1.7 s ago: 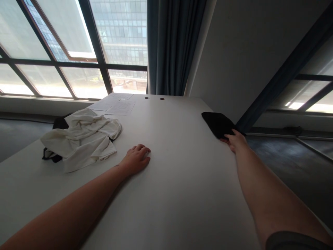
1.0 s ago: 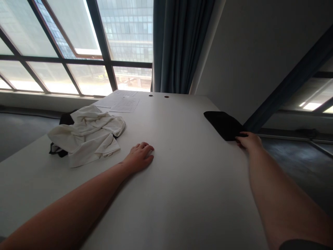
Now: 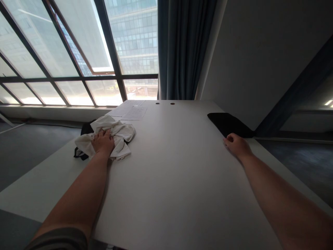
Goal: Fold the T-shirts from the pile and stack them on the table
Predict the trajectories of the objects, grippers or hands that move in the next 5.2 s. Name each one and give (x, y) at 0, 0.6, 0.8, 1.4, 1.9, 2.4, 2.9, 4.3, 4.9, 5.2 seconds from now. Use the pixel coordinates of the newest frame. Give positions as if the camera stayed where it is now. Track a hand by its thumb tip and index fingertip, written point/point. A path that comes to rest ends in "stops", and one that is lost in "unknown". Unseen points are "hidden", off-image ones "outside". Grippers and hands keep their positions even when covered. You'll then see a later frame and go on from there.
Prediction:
white T-shirt: (108, 138) (121, 142) (135, 147) (141, 146) (160, 159) (164, 155) (179, 178) (189, 175) stops
left hand: (112, 137)/(110, 132) (153, 151)/(158, 149) (166, 170)/(174, 164) (159, 162)/(161, 154) (160, 158)/(164, 150) (144, 148)/(142, 142) (161, 171)/(158, 171) (148, 149)/(150, 144) (152, 149)/(156, 142) (140, 142)/(140, 140)
right hand: (224, 140)/(227, 141) (196, 152)/(196, 151) (194, 161)/(185, 153) (178, 167)/(177, 168) (179, 171)/(178, 172) (198, 159)/(202, 161) (210, 150)/(212, 148) (256, 150)/(260, 142) (199, 152)/(198, 143) unknown

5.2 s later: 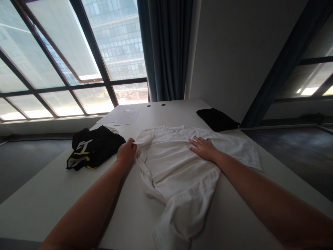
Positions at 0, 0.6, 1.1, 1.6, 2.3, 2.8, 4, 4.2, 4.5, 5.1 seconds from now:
white T-shirt: (181, 170) (180, 171) (179, 169) (180, 169) (176, 163) (179, 174) (178, 189) (182, 182) (183, 174) (185, 174)
left hand: (133, 145)/(134, 143) (130, 148)/(132, 145) (112, 141)/(109, 136) (144, 152)/(144, 144) (154, 198)/(163, 188) (122, 191)/(122, 192) (156, 181)/(153, 180) (168, 148)/(167, 143) (170, 141)/(168, 136) (157, 137)/(154, 132)

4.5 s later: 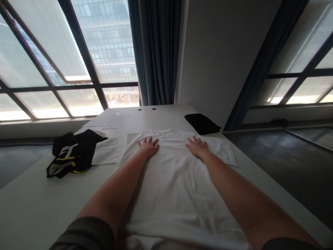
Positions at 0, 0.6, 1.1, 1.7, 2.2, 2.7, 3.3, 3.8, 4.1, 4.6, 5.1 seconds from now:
white T-shirt: (172, 177) (174, 176) (165, 177) (165, 176) (166, 176) (167, 175) (164, 174) (164, 174) (163, 173) (161, 169) (161, 168)
left hand: (159, 145)/(158, 140) (147, 141)/(144, 136) (106, 148)/(101, 145) (102, 142)/(101, 136) (139, 143)/(140, 131) (141, 150)/(141, 144) (140, 150)/(141, 144) (145, 153)/(146, 145) (145, 147)/(145, 140) (145, 139)/(145, 134) (143, 139)/(143, 134)
right hand: (187, 144)/(189, 139) (210, 145)/(214, 140) (210, 145)/(215, 142) (226, 145)/(228, 144) (224, 145)/(223, 140) (224, 145)/(219, 141) (174, 152)/(174, 143) (174, 151)/(174, 142) (171, 144)/(171, 137) (169, 136)/(168, 130) (174, 129)/(174, 129)

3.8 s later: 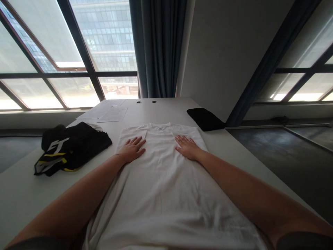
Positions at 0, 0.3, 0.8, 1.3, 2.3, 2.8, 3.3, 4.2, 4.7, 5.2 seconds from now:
white T-shirt: (164, 172) (163, 171) (160, 164) (160, 163) (165, 176) (159, 178) (154, 178) (150, 162) (160, 165) (163, 160)
left hand: (144, 149)/(146, 141) (144, 143)/(145, 136) (144, 134)/(145, 128) (142, 134)/(142, 129) (75, 239)/(98, 220) (71, 248)/(70, 249) (80, 225)/(77, 229) unknown
right hand: (175, 148)/(175, 138) (173, 140)/(172, 132) (170, 131)/(169, 125) (176, 124)/(175, 124) (211, 185)/(201, 170) (221, 188)/(210, 174) (149, 149)/(153, 150) (120, 127)/(125, 125) (151, 123)/(152, 124) unknown

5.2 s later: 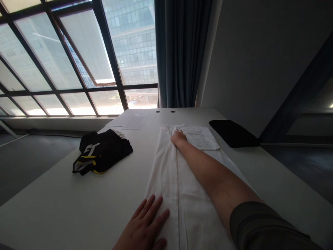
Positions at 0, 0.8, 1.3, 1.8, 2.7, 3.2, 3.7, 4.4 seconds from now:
white T-shirt: (185, 177) (177, 163) (179, 164) (194, 172) (216, 185) (207, 183) (197, 183) (184, 182)
left hand: (162, 241)/(170, 214) (160, 187)/(164, 172) (160, 187)/(163, 172) (158, 188)/(160, 174) outside outside outside outside

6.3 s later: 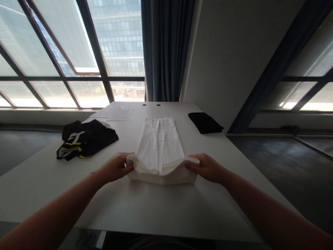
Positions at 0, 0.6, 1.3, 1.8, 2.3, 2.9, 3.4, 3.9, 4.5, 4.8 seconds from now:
white T-shirt: (161, 151) (161, 147) (160, 149) (162, 166) (163, 167) (159, 177) (159, 182) (158, 178) (157, 185) (156, 185)
left hand: (136, 165)/(136, 167) (139, 152)/(136, 153) (135, 171)/(134, 167) (132, 182)/(133, 180) (142, 155)/(147, 147) (137, 157)/(142, 155) (144, 136)/(144, 132) (142, 131)/(143, 127) (135, 166)/(137, 165) (140, 156)/(142, 155)
right hand: (184, 165)/(188, 170) (178, 149)/(178, 148) (185, 173)/(182, 168) (190, 189)/(190, 187) (181, 173)/(177, 161) (178, 175)/(175, 165) (171, 136)/(170, 132) (172, 131)/(173, 126) (184, 159)/(175, 161) (181, 157)/(175, 159)

